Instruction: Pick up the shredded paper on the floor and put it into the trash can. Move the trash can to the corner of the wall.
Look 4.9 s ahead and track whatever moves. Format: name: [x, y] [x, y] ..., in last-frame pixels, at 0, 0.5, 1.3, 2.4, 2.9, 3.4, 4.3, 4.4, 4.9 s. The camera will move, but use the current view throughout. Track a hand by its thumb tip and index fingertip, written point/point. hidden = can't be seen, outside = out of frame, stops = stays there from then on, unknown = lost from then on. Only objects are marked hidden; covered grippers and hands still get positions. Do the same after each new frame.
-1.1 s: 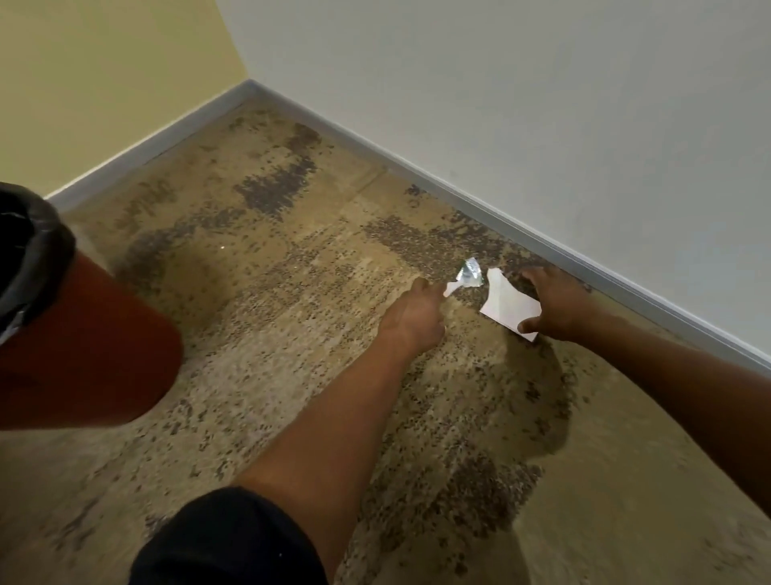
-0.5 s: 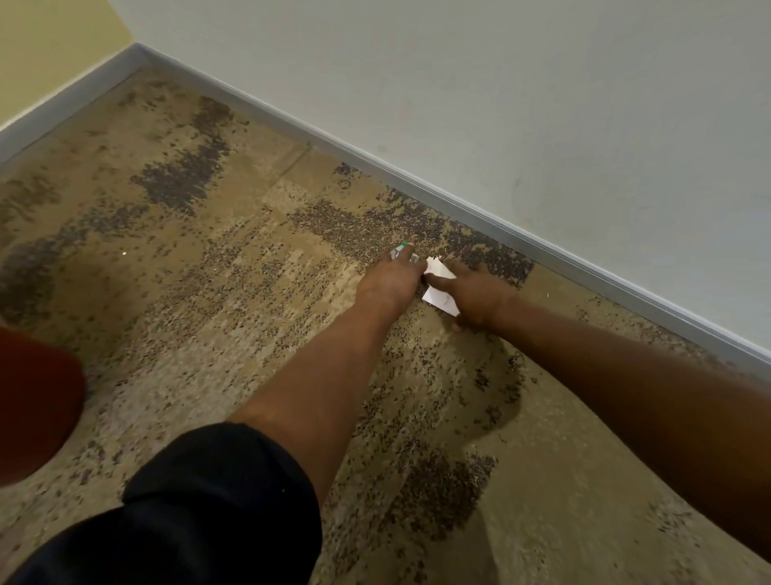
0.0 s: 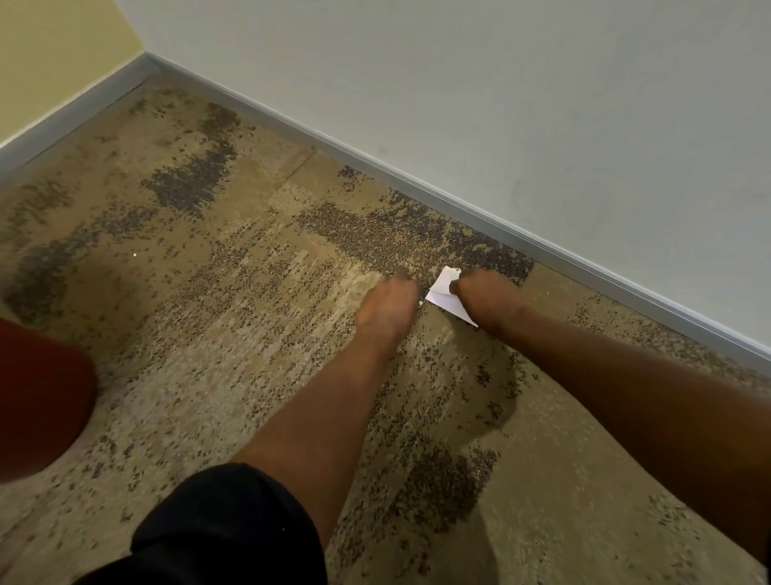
white paper scrap: [448, 296] [388, 302] outside hidden hidden hidden outside stops
green and silver foil wrapper: [388, 268] [367, 288] outside hidden hidden hidden outside stops
red trash can with black liner: [40, 398] [40, 398] [40, 398] [40, 398] [40, 398] outside outside outside outside
left hand: [398, 301]/[407, 292] [355, 295]/[360, 290] outside outside outside outside outside outside outside
right hand: [473, 298]/[459, 290] [390, 294]/[382, 292] outside outside outside outside outside outside outside

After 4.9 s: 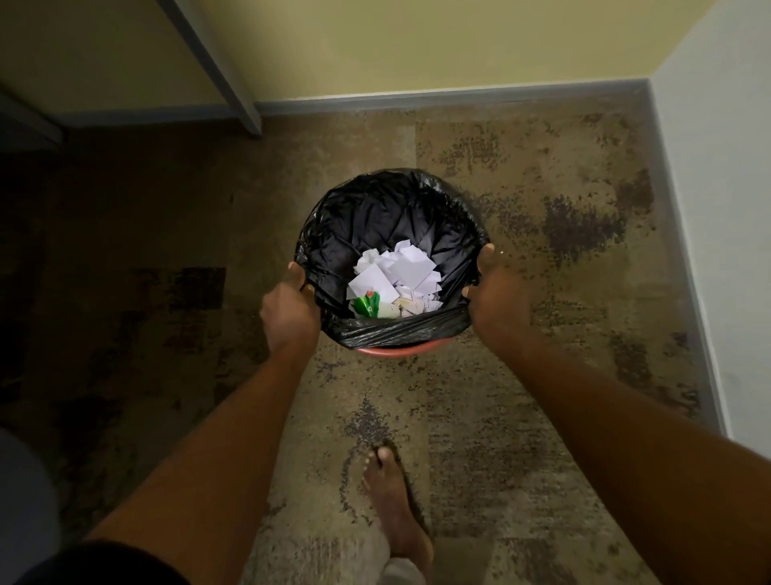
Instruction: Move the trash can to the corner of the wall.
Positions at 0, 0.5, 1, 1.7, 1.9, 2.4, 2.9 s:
red trash can with black liner: [392, 263] [392, 259] [408, 257] [615, 129] [643, 97] [654, 84] [651, 77]
left hand: [301, 285]/[295, 274] [306, 283]/[295, 284] [327, 276]/[319, 276] [525, 128]/[520, 130] [552, 104]/[552, 103] [567, 88]/[560, 93] [562, 84]/[543, 89]
right hand: [480, 282]/[494, 242] [474, 277]/[503, 249] [499, 249]/[512, 256] [706, 146]/[717, 161] [730, 120]/[743, 132] [737, 107]/[746, 118] [736, 95]/[765, 88]

